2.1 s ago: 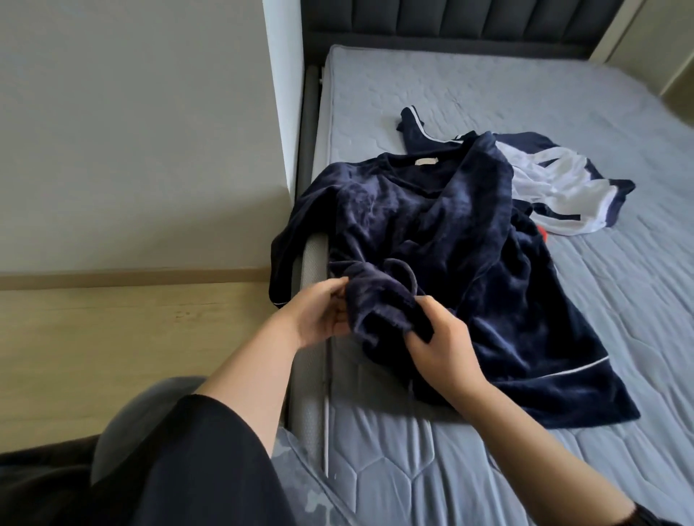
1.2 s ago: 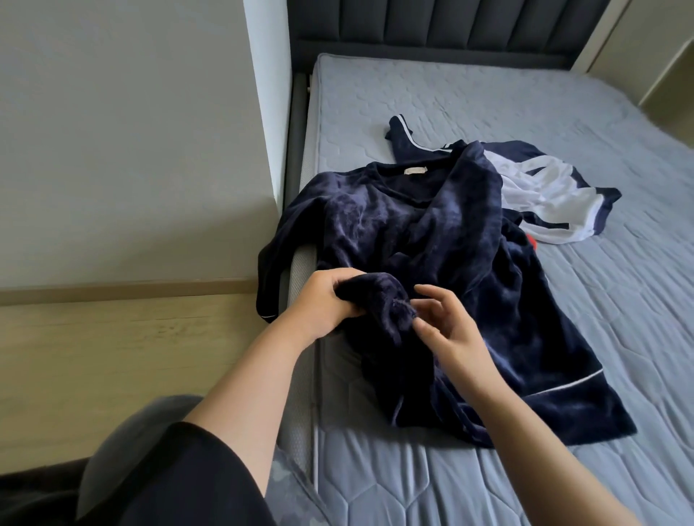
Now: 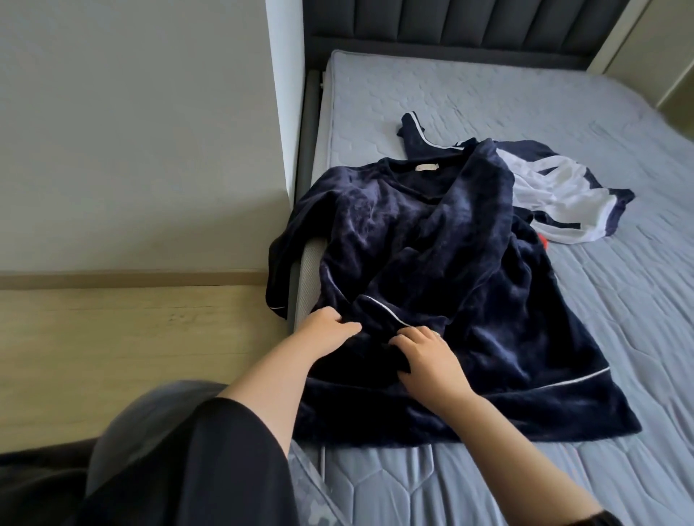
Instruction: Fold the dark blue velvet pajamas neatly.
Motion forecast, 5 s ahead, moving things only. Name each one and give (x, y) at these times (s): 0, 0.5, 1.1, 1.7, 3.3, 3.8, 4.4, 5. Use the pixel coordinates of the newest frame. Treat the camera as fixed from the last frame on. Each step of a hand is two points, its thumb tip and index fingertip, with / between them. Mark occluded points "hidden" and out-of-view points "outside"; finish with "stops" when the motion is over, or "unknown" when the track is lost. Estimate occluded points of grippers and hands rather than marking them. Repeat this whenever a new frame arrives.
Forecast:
dark blue velvet pajama top: (445, 293) (436, 293) (435, 298) (428, 291) (437, 297) (436, 298) (430, 298) (429, 295)
left hand: (357, 326)/(347, 332) (351, 318)/(348, 316) (350, 303)/(335, 280) (316, 223)/(323, 231) (379, 293)/(391, 266) (396, 298)/(403, 294) (398, 281)/(398, 285) (412, 293)/(416, 290)
right hand: (398, 366)/(388, 339) (404, 304)/(406, 283) (393, 253)/(413, 229) (374, 264)/(394, 244) unknown

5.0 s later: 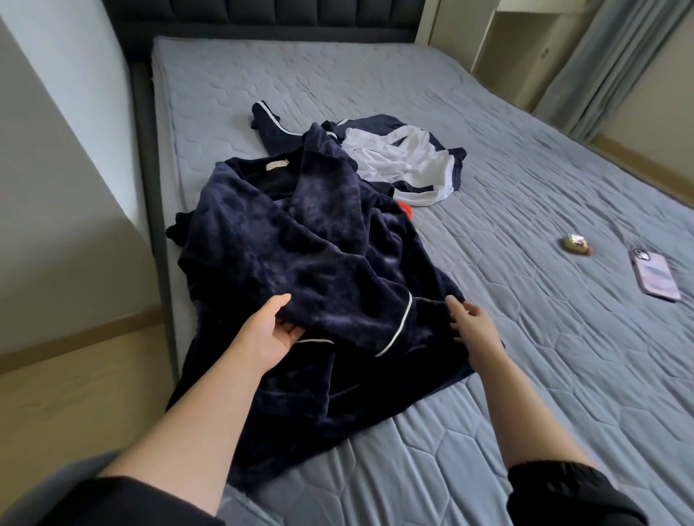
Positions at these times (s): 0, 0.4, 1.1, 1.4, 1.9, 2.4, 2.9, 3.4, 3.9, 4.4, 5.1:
dark blue velvet pajama top: (314, 293) (316, 294) (313, 300) (305, 294) (299, 284) (318, 293) (316, 301) (318, 301) (313, 295) (306, 283) (304, 273)
left hand: (294, 297)/(297, 293) (301, 327)/(309, 308) (249, 273)/(252, 271) (222, 249)/(240, 253) (189, 271)/(189, 274) (295, 293)/(278, 263) (308, 307)/(305, 275) (300, 306)/(292, 275) (277, 258)/(260, 230) (242, 218)/(228, 198) (247, 226)/(228, 208)
right hand: (445, 299)/(449, 311) (478, 299)/(474, 306) (327, 251)/(320, 230) (269, 223)/(278, 203) (286, 208)/(287, 200) (358, 273)/(371, 251) (422, 319)/(440, 302) (423, 321)/(444, 308) (332, 247)/(352, 221) (289, 228)/(300, 210) (279, 206)/(282, 197)

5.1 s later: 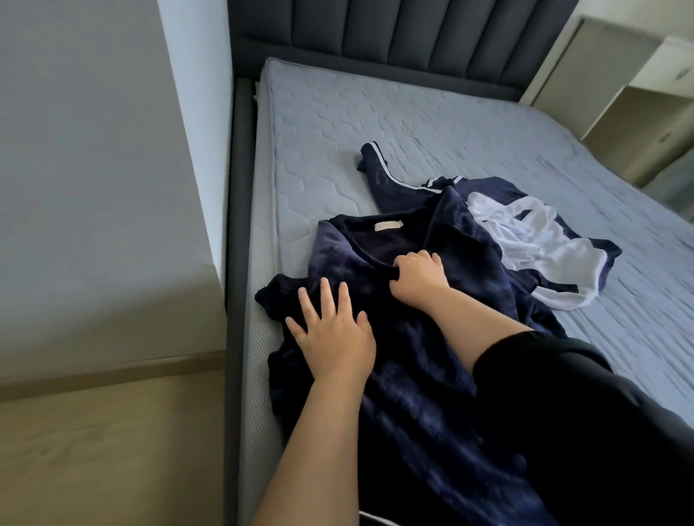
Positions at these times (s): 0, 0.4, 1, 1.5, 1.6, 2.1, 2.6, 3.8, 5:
dark blue velvet pajama top: (418, 385) (432, 392) (473, 457) (464, 446) (469, 452) (475, 463) (508, 485) (462, 455) (472, 474)
left hand: (360, 308)/(338, 276) (363, 309)/(341, 270) (427, 333)/(400, 283) (406, 351)/(399, 338) (387, 341)/(380, 340) (289, 374)/(304, 350) (362, 419)/(361, 391) (315, 314)/(325, 327) (427, 404)/(418, 346)
right hand: (392, 279)/(394, 266) (429, 272)/(441, 276) (465, 404)/(493, 439) (465, 287)/(474, 283) (518, 277)/(514, 281) (600, 360)/(585, 357) (642, 390)/(640, 372) (587, 314)/(547, 324) (464, 388)/(460, 332)

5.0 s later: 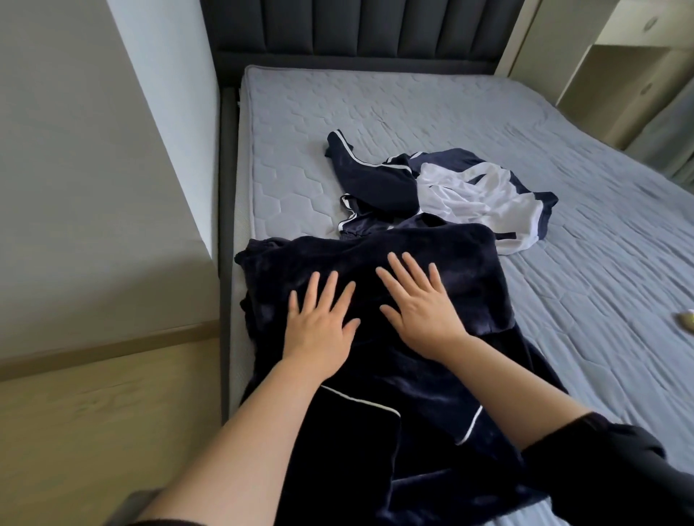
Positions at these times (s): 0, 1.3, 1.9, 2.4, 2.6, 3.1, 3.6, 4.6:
dark blue velvet pajama top: (390, 363) (378, 339) (383, 324) (391, 349) (391, 361) (387, 363) (378, 362) (389, 366)
left hand: (356, 318)/(349, 279) (321, 297)/(318, 272) (293, 206)/(297, 204) (291, 371)/(312, 340) (360, 391)/(321, 375) (377, 373)/(355, 318) (375, 382)/(360, 327) (306, 325)/(306, 308)
right hand: (382, 303)/(382, 267) (411, 280)/(401, 261) (455, 199)/(446, 191) (479, 364)/(470, 339) (481, 396)/(468, 370) (474, 415)/(448, 374) (477, 309)/(489, 298) (375, 301)/(376, 275)

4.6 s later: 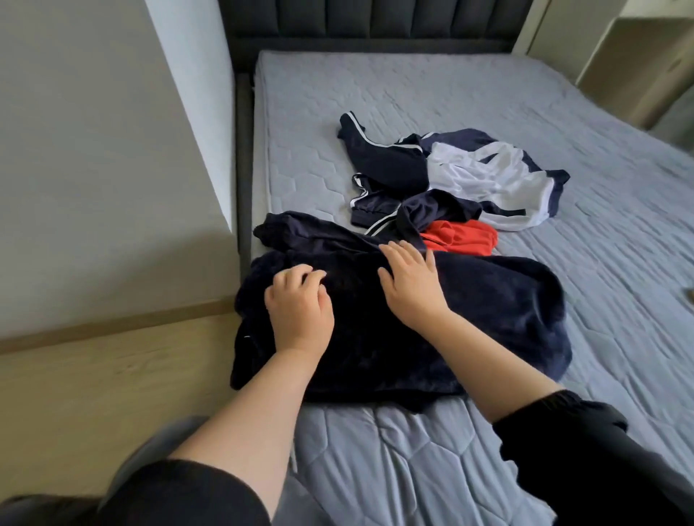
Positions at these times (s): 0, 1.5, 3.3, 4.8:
dark blue velvet pajama top: (396, 325) (408, 329) (391, 346) (427, 343)
left hand: (319, 286)/(319, 271) (301, 309)/(266, 300) (326, 253)/(326, 265) (432, 321)/(427, 277)
right hand: (383, 267)/(384, 244) (392, 286)/(402, 262) unknown

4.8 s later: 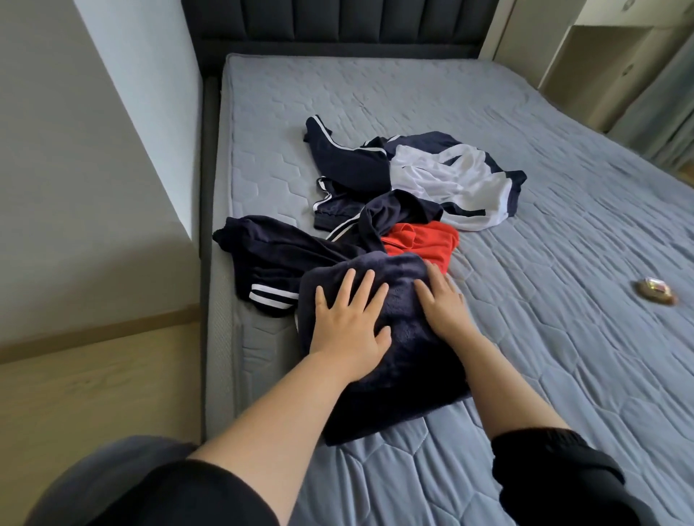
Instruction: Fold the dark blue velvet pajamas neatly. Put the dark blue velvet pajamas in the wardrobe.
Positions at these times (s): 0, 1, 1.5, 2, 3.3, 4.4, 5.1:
dark blue velvet pajama top: (385, 345) (394, 344) (280, 261) outside hidden hidden hidden
left hand: (387, 323)/(382, 279) (392, 334)/(384, 288) (243, 264)/(229, 214) outside unknown
right hand: (415, 283)/(420, 262) (424, 314)/(434, 325) (280, 226)/(296, 217) outside unknown

